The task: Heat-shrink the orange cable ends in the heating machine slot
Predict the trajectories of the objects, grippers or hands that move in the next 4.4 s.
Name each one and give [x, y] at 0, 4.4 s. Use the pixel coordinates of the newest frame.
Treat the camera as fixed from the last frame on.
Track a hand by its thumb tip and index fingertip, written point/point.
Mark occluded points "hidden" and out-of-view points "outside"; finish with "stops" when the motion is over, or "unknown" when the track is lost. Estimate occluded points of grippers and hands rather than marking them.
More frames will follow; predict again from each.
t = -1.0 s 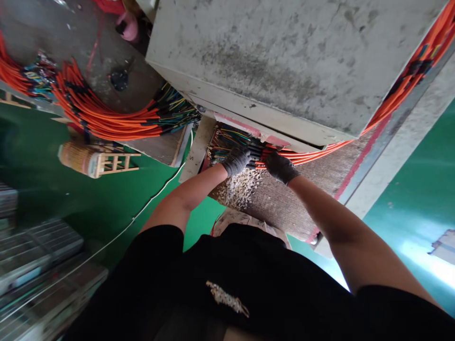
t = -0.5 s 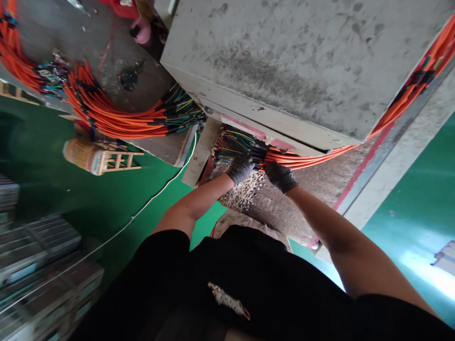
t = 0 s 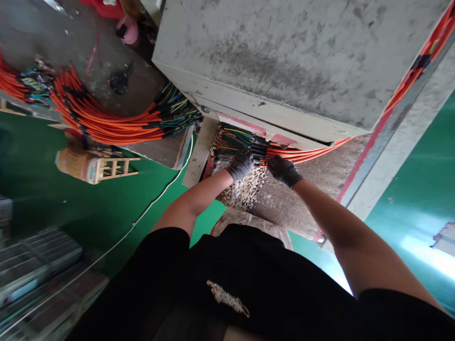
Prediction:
orange cable bundle with black sleeves: [313, 154] [328, 214]
right hand: [268, 166]/[268, 163] [269, 223]/[257, 213]

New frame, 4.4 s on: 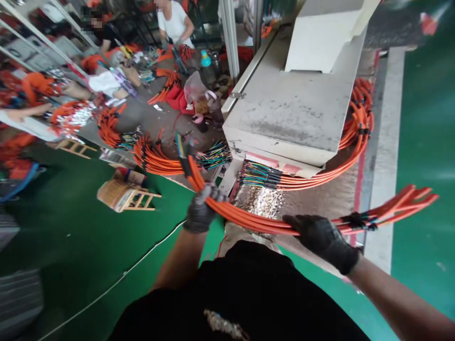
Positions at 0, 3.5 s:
left hand: [215, 183]/[211, 188] [273, 210]/[274, 215]
right hand: [292, 228]/[280, 220] [255, 228]/[260, 225]

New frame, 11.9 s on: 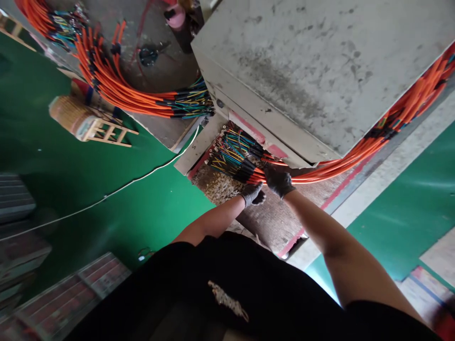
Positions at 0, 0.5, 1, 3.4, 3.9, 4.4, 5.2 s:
left hand: [265, 179]/[263, 193] [251, 164]/[252, 166] [253, 163]/[256, 163] [248, 169]/[245, 172] [244, 167]/[243, 169] [244, 171]/[241, 172] unknown

